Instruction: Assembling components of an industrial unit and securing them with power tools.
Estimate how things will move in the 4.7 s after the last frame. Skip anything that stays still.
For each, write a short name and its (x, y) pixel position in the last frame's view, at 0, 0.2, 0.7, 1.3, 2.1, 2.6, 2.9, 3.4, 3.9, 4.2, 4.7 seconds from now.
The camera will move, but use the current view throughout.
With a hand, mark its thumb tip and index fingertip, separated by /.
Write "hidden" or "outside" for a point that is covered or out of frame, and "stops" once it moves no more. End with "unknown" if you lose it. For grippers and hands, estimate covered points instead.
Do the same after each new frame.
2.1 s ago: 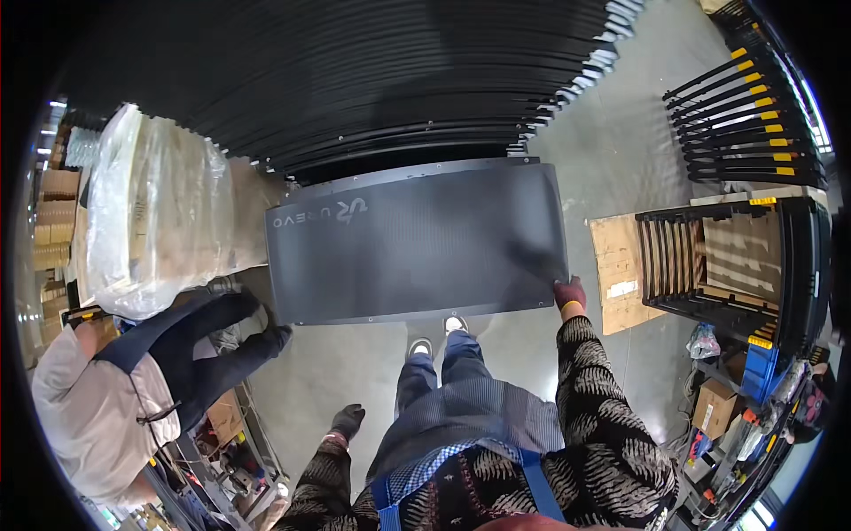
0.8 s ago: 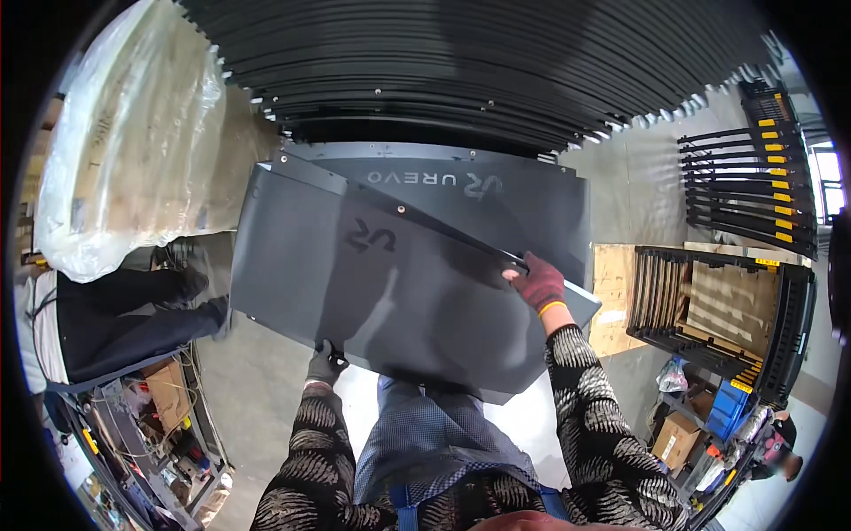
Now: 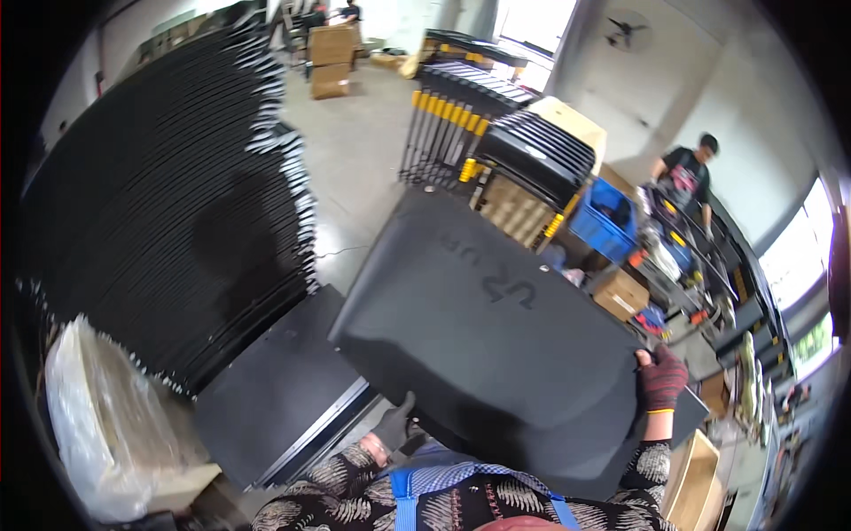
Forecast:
black UREVO treadmill deck with belt: (499, 345) (588, 367) (682, 377) (709, 333) (720, 266) (719, 218) (711, 218) (700, 229) stops
left hand: (421, 397)/(427, 400) (490, 384)/(494, 398) (635, 369)/(622, 380) (676, 318)/(662, 327) (693, 271)/(686, 279) (696, 240)/(696, 247) (696, 236)/(693, 244) (696, 239)/(690, 251) (694, 245)/(685, 252) (688, 258)/(688, 246) (678, 258)/(671, 260)
right hand: (638, 351)/(656, 358) (686, 405)/(694, 416) (728, 460)/(727, 472) (745, 408)/(743, 426) (760, 323)/(762, 334) (766, 250)/(767, 255) (746, 224)/(748, 229) (719, 222)/(722, 228) (715, 225)/(717, 231) (714, 223)/(716, 228) (718, 215)/(718, 214)

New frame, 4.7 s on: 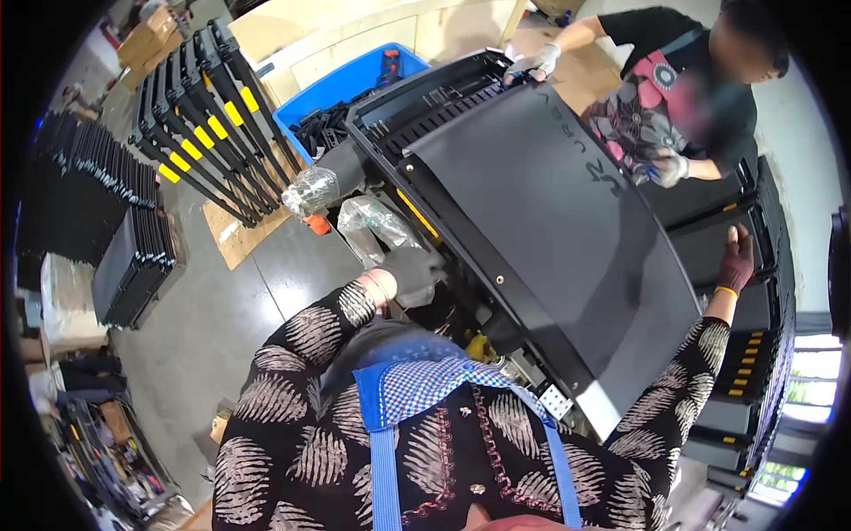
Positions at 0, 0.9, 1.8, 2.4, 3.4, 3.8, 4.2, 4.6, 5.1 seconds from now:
orange pneumatic screwdriver: hidden (489, 409) (491, 417) (485, 430) (485, 472) (538, 458) (542, 460) (532, 477) (546, 502)
left hand: (443, 274)/(432, 268) (401, 269)/(400, 268) (393, 243)/(402, 248) (413, 267)/(421, 276) (433, 320)/(436, 315) (426, 320)/(436, 312) (440, 313)/(454, 308) (441, 315)/(449, 308) (471, 322)/(472, 333)
right hand: (732, 227)/(737, 225) (522, 433)/(526, 421) (480, 405)/(482, 412) (481, 417)/(495, 425) (479, 465)/(493, 465) (528, 461)/(549, 453) (531, 463)/(554, 451) (520, 482)/(545, 470) (523, 506)/(576, 498)

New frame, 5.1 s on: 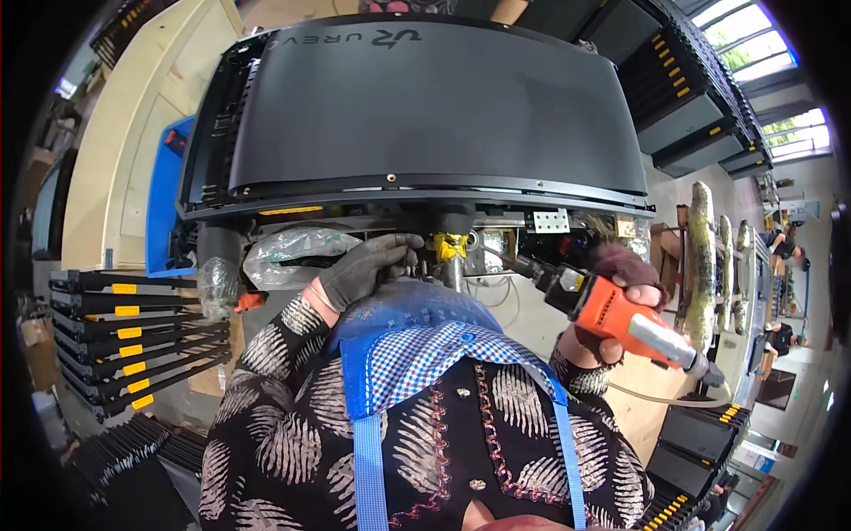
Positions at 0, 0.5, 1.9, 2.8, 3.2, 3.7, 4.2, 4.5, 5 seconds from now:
orange pneumatic screwdriver: (618, 316) (556, 309) (371, 87) (405, 140) stops
small metal wrench: hidden hidden hidden hidden hidden hidden hidden (326, 257) (365, 281)
small dark bolt: (416, 255) (404, 262) (378, 179) hidden hidden hidden hidden hidden hidden
left hand: (407, 242)/(420, 247) (393, 256)/(406, 253) (329, 175)/(315, 160) (347, 205)/(338, 196) (427, 259)/(421, 257) (425, 250)/(424, 241) (359, 264)/(347, 257) (322, 270)/(314, 251) (376, 257)/(391, 255)
right hand: (606, 336)/(642, 284) (524, 324)/(586, 254) (355, 125)/(356, 88) (405, 181)/(427, 133) (479, 288)/(481, 278) (459, 303)/(462, 295) (429, 258)/(421, 253) (429, 254)/(417, 253) (448, 271)/(448, 261)

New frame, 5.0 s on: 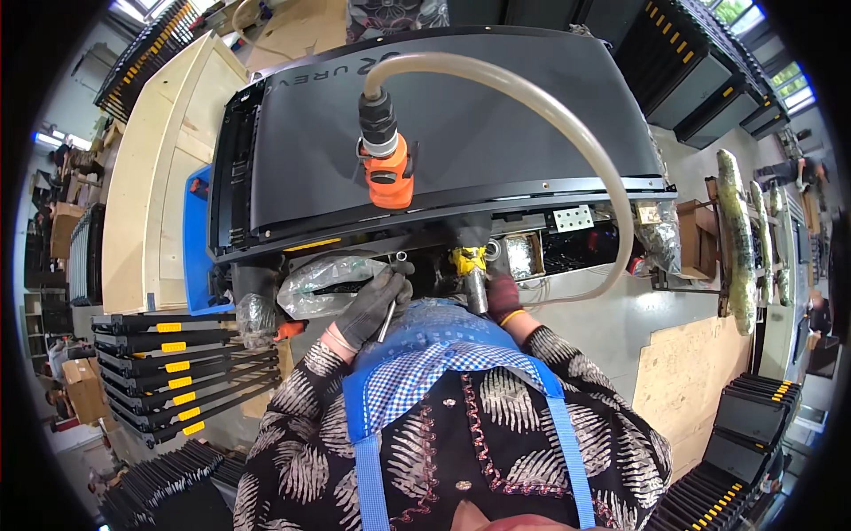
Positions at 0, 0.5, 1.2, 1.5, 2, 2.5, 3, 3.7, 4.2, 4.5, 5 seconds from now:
orange pneumatic screwdriver: (386, 166) (386, 166) (386, 166) (386, 166) (386, 166) (386, 166) (382, 176) (394, 166) (398, 165) (383, 150) (421, 196)
small metal wrench: (392, 299) (422, 280) (416, 258) (420, 258) (407, 248) (419, 251) (417, 259) (416, 247) (416, 239) (415, 235) hidden
left hand: (400, 275)/(416, 272) (431, 263)/(436, 269) (417, 256)/(397, 241) (424, 260)/(412, 248) (410, 229)/(425, 252) (411, 219)/(414, 217) (423, 229)/(426, 216) (415, 231)/(418, 221) (415, 218)/(416, 212) (403, 242)/(409, 240) (440, 268)/(436, 271)
right hand: (481, 281)/(480, 271) (473, 259)/(463, 255) (443, 268)/(434, 266) (439, 261)/(434, 253) (419, 232)/(421, 217) (431, 247)/(419, 220) (381, 191)/(384, 137) (388, 178)/(394, 145) (396, 183)/(393, 148) (386, 169)/(387, 127) (405, 206)/(439, 147)

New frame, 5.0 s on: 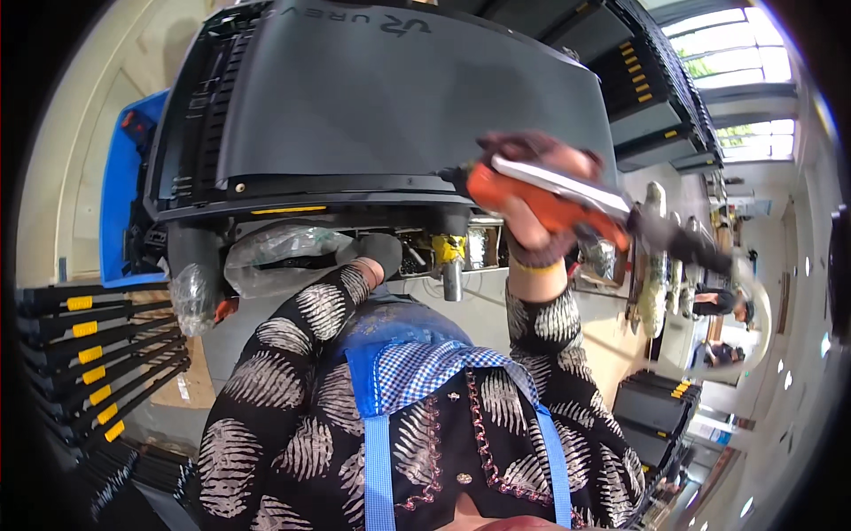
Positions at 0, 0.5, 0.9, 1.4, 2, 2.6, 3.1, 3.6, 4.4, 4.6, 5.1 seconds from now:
orange pneumatic screwdriver: (552, 202) (585, 342) (624, 323) (651, 303) (665, 288) (663, 227) (659, 190) (661, 183) (655, 191) stops
small dark bolt: hidden hidden (497, 273) (546, 267) (608, 263) (616, 231) (622, 207) hidden hidden hidden hidden
left hand: (396, 250)/(389, 252) (397, 246)/(404, 247) (489, 262)/(492, 265) (546, 250)/(541, 257) (595, 254)/(585, 252) (594, 205)/(598, 202) (545, 238)/(547, 232) (529, 237)/(533, 231) (518, 232)/(517, 228) (518, 226)/(518, 229) (509, 224)/(518, 235)
right hand: (499, 198)/(535, 151) (580, 347)/(604, 331) (615, 335)/(636, 312) (637, 314)/(655, 293) (658, 297)/(672, 280) (655, 216)/(669, 214) (640, 179)/(649, 174) (647, 177)/(652, 164) (638, 184)/(646, 174) stops

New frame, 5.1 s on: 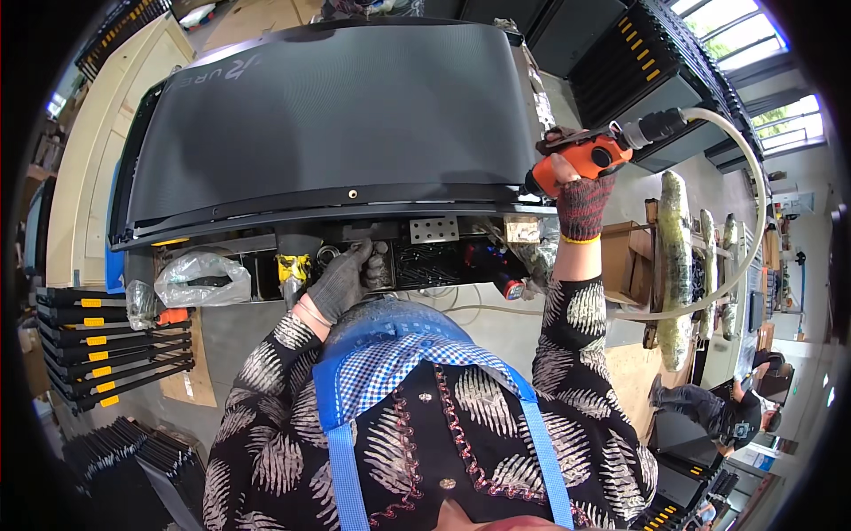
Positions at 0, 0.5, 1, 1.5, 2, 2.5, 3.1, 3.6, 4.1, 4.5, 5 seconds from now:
orange pneumatic screwdriver: (582, 161) (587, 163) (584, 157) (583, 158) (614, 168) (505, 268) (492, 271) (434, 209) (355, 117) (365, 135) (354, 171)
small dark bolt: hidden hidden hidden hidden hidden (375, 258) (366, 263) (348, 199) (328, 198) hidden hidden
left hand: (367, 239)/(384, 250) (363, 248)/(381, 253) (347, 256)/(364, 256) (337, 259)/(353, 257) (333, 259)/(351, 260) (355, 251)/(376, 254) (369, 250)/(383, 246) (352, 200)/(367, 189) (353, 263)/(360, 261) (298, 262)/(307, 254) (281, 278)/(298, 277)
right hand: (554, 151)/(562, 135) (559, 149)/(579, 131) (555, 148)/(575, 128) (560, 148)/(572, 131) (585, 152)/(609, 128) (498, 287)/(535, 238) (466, 284)/(499, 239) (407, 211)/(437, 175) (324, 141)/(336, 110) (329, 155)/(339, 118) (320, 181)/(335, 125)

